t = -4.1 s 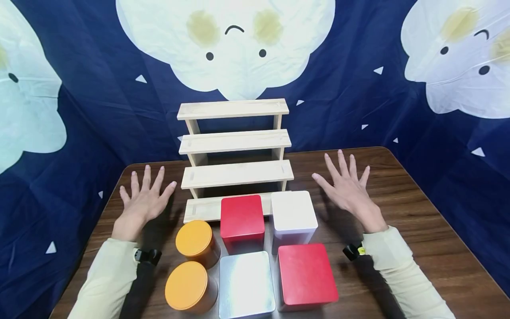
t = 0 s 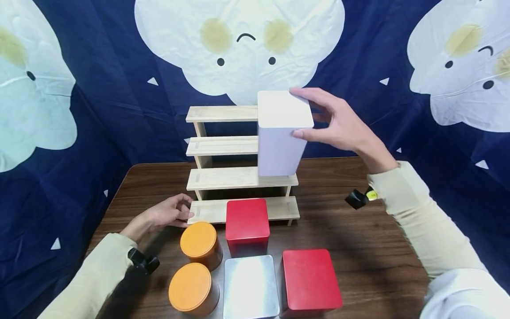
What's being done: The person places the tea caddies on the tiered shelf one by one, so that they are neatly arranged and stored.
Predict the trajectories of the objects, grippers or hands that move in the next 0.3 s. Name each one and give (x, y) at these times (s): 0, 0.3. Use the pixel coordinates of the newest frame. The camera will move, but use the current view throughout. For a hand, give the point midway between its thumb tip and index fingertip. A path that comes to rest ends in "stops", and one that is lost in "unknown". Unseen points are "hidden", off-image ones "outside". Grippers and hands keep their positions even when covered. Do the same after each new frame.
white rectangular tea tin: (283, 132) (267, 116)
right hand: (288, 113) (269, 91)

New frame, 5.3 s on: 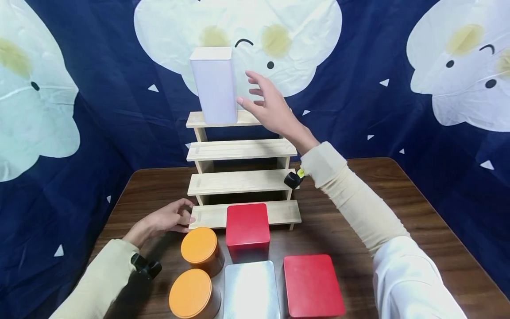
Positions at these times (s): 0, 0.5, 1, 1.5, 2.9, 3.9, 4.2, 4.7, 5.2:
red rectangular tea tin: (312, 288) (312, 288) (312, 288) (312, 288) (312, 288) (311, 288) (311, 286) (313, 280) (315, 265)
right hand: (234, 83) (256, 115) (266, 143) (278, 171) (318, 265) (316, 286) (315, 283) (321, 274) (325, 261)

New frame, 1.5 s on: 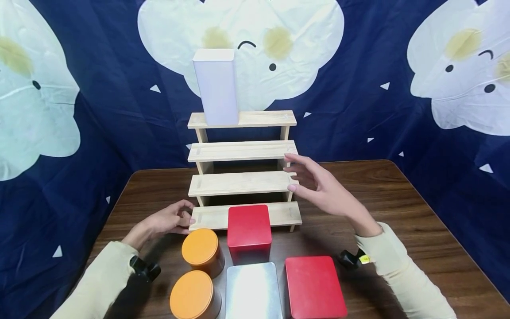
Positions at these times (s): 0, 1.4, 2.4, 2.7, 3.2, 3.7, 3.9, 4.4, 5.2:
red rectangular tea tin: (315, 290) (315, 290) (314, 289) (314, 288) (315, 281) (317, 266) (317, 260) (315, 240) (311, 209)
right hand: (281, 172) (320, 266) (318, 287) (318, 284) (324, 275) (328, 262) (328, 255) (326, 232) (321, 199)

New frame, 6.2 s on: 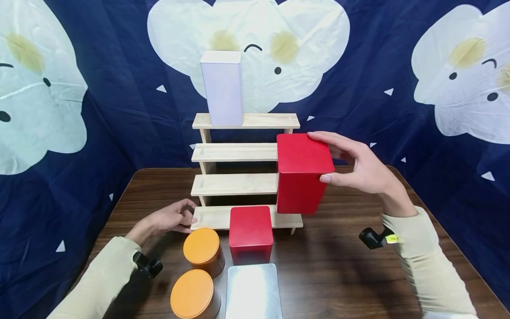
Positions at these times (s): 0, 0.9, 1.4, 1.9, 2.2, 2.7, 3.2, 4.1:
red rectangular tea tin: (303, 172) (289, 132) (280, 114) (275, 106) (272, 100) (273, 93) stops
right hand: (311, 157) (298, 111) (289, 92) (283, 83) (280, 73) (280, 66) (277, 64) (277, 62)

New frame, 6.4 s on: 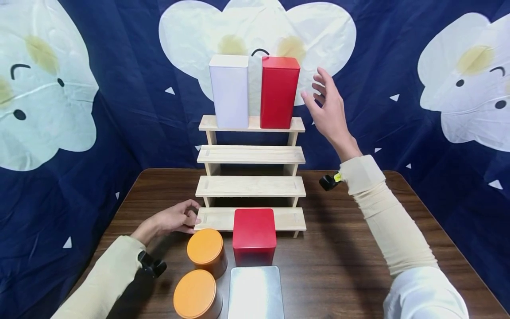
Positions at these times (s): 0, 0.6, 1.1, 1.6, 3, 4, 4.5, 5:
red rectangular tea tin: (254, 237) (254, 237) (254, 237) (254, 237) (254, 237) (256, 236) (258, 230) (255, 218)
right hand: (303, 79) (289, 112) (275, 147) (270, 178) (255, 236) (258, 233) (260, 225) (258, 211)

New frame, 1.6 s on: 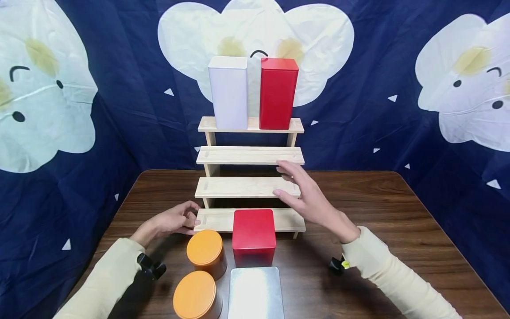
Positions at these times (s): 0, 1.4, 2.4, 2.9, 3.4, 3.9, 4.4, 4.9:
red rectangular tea tin: (254, 237) (254, 237) (255, 237) (257, 230) (254, 219) (250, 197) (243, 172) (236, 154)
right hand: (269, 178) (255, 237) (257, 234) (260, 225) (258, 211) (254, 191) (249, 164) (242, 143)

